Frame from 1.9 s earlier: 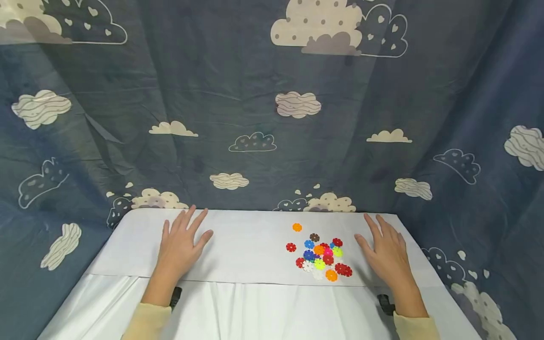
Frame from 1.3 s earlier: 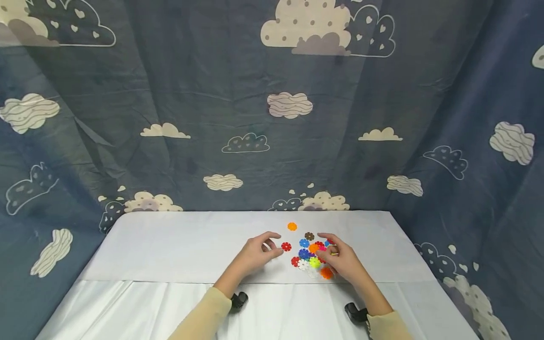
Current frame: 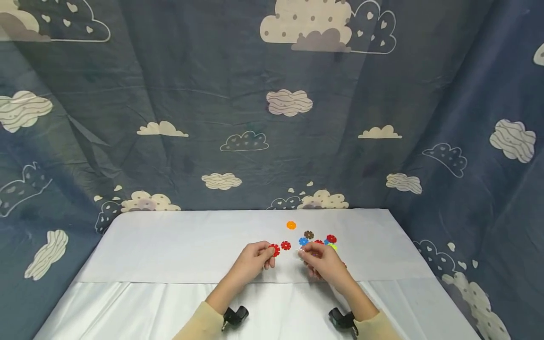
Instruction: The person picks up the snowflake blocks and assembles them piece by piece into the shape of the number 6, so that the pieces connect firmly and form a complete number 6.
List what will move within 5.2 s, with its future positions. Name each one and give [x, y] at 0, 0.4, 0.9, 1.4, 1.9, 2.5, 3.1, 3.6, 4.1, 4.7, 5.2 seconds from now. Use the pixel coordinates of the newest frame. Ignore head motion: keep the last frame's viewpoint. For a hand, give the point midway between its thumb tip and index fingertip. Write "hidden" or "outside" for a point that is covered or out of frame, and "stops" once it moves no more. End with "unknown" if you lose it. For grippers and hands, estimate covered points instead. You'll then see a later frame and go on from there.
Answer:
red snowflake block: [275, 250] [267, 250] [264, 255] [262, 256] [256, 253] [255, 255] [254, 254] [256, 256] [257, 261] [250, 263] [253, 267]
white snowflake block: [302, 250] [280, 246] [275, 253] [270, 256] [266, 253] [266, 256] [265, 254] [266, 255] [266, 260] hidden hidden
orange snowflake block: [313, 247] [313, 247] [313, 247] [313, 247] [313, 247] [312, 241] [278, 252] [275, 255] [274, 259] [267, 255] [261, 251]
left hand: [285, 251] [278, 252] [272, 258] [274, 254] [273, 254] [276, 255] [277, 251] [278, 253] [278, 260] [276, 257] [271, 251]
right hand: [305, 253] [289, 246] [283, 255] [277, 259] [316, 236] [320, 243] [287, 253] [283, 258] [282, 261] [309, 249] [318, 256]

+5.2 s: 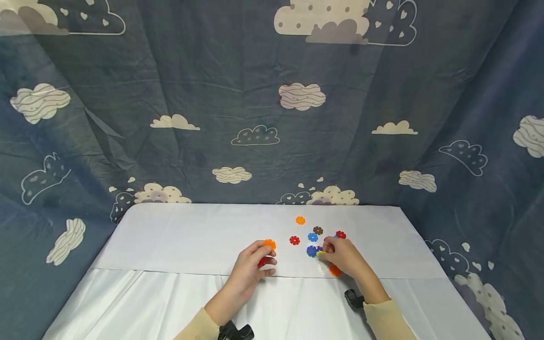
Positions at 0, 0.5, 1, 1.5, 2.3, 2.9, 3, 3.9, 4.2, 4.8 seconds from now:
red snowflake block: [263, 262] [271, 277] [273, 280] [270, 281] [270, 284] [276, 288] stops
white snowflake block: hidden [271, 266] [272, 269] [273, 271] [274, 276] [275, 279] stops
orange snowflake block: [270, 246] [274, 255] [277, 259] [276, 262] [276, 267] [278, 271] [277, 270] [275, 264] [275, 265] [279, 272]
yellow-green snowflake block: [320, 254] [292, 248] [287, 252] [283, 255] [282, 259] hidden hidden [284, 258] [285, 260] hidden
dark blue snowflake block: [312, 251] hidden hidden hidden hidden [313, 250] [312, 250] [290, 251] [289, 253] [287, 256]
left hand: [281, 246] [284, 254] [286, 257] [286, 257] [292, 256] [291, 257] [292, 257] [294, 258] stops
right hand: [327, 253] [301, 249] [296, 253] [292, 255] [290, 258] [322, 249] [320, 250] [304, 256] [302, 259] [299, 260]

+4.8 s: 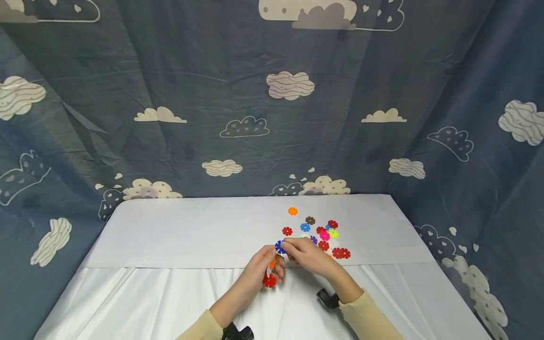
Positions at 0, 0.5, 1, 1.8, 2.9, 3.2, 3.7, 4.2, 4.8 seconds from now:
red snowflake block: [269, 280] [262, 285] [263, 287] [261, 288] [266, 290] stops
orange snowflake block: [271, 263] [265, 265] [265, 267] [263, 268] [267, 273] [264, 271] hidden hidden [260, 269]
dark blue snowflake block: [280, 247] [272, 249] [273, 251] [269, 251] [267, 251] [265, 249] [264, 248] [262, 251] [268, 251]
purple snowflake block: [313, 240] [313, 238] [313, 237] [280, 251] stops
white snowflake block: hidden hidden [306, 240] hidden [303, 239] [287, 244] [283, 245] [278, 249] [284, 247]
left hand: [288, 250] [280, 249] [279, 249] [276, 251] [285, 252] [283, 247] [282, 246] [281, 247] [279, 240]
right hand: [292, 251] [309, 237] [318, 239] [288, 254] [305, 240] [296, 247] [293, 249] [289, 252] [294, 248]

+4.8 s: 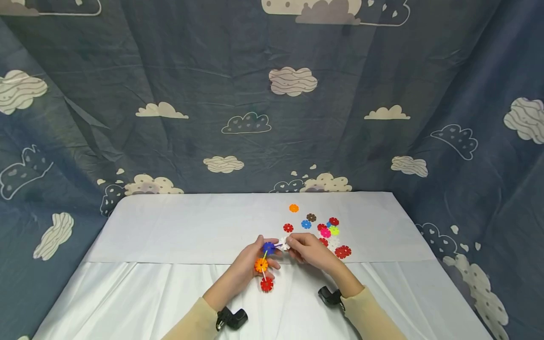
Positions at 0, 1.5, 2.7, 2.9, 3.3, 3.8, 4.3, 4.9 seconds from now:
red snowflake block: [267, 284] [292, 287] [291, 290] [292, 293] [294, 294] [296, 286] [297, 287] [297, 291]
white snowflake block: [264, 276] [284, 286] [283, 289] [284, 292] [285, 293] stops
orange snowflake block: [261, 265] [274, 283] [274, 285] [275, 288] stops
yellow-green snowflake block: [264, 256] [269, 274] [269, 276] stops
dark blue snowflake block: [269, 248] [268, 264] [267, 266] [268, 269] stops
white snowflake block: [285, 245] [272, 248] [273, 251] [274, 253] [275, 254] [265, 249] stops
green snowflake block: hidden [291, 243] [280, 245] [280, 248] [279, 249] [276, 244] stops
red snowflake block: [323, 242] hidden hidden hidden hidden hidden [318, 243] [301, 238]
left hand: [280, 238] [279, 247] [278, 248] [278, 250] [287, 249] stops
right hand: [295, 246] [301, 241] [292, 245] [291, 247] [291, 249] [320, 237] [323, 243] [308, 234]

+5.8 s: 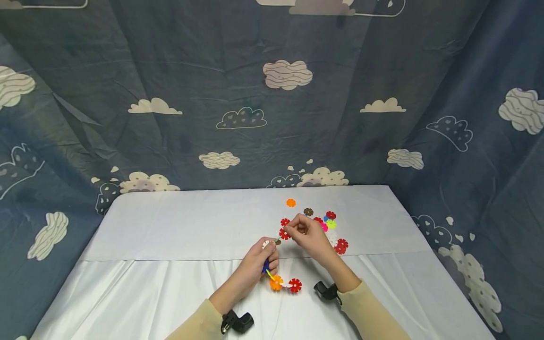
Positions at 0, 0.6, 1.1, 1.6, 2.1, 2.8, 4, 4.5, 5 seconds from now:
yellow-green snowflake block: [269, 275] [271, 277] [266, 278] [267, 279] [267, 279] [267, 279] [265, 284] [266, 287] [274, 285]
dark blue snowflake block: [265, 267] [267, 269] [260, 271] [261, 272] [261, 273] [261, 273] [259, 278] [259, 279] [266, 278]
white snowflake block: [265, 245] [265, 247] [264, 254] stops
green snowflake block: [277, 242] [276, 243] [272, 245] [268, 247] stops
red snowflake block: [285, 233] [281, 238] [271, 238] [272, 240] stops
red snowflake block: [285, 222] [285, 222] [285, 222] [285, 222] [286, 225] [284, 238] stops
right hand: [292, 228] [288, 233] [298, 228] [305, 230] [296, 226] [292, 240] stops

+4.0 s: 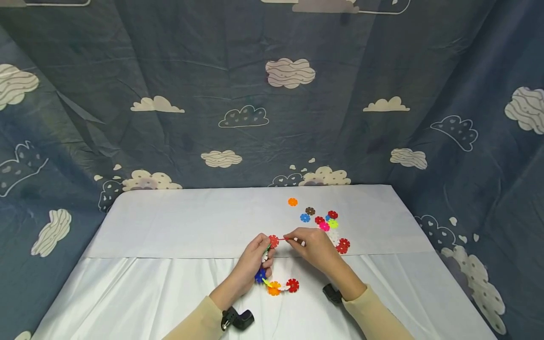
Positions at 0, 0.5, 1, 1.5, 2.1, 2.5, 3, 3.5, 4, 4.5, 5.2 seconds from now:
red snowflake block: [287, 238] [285, 243] [287, 239] [279, 239] [281, 241] [279, 240] [277, 237] [278, 240] stops
pink snowflake block: [325, 226] [325, 226] [325, 226] [325, 226] [312, 225] [289, 238] [288, 235] [288, 238] [287, 238] stops
right hand: [293, 241] [291, 244] [291, 241] [325, 220] [317, 228] [295, 235] [295, 233] [294, 234] [295, 235] [294, 237] [290, 238]

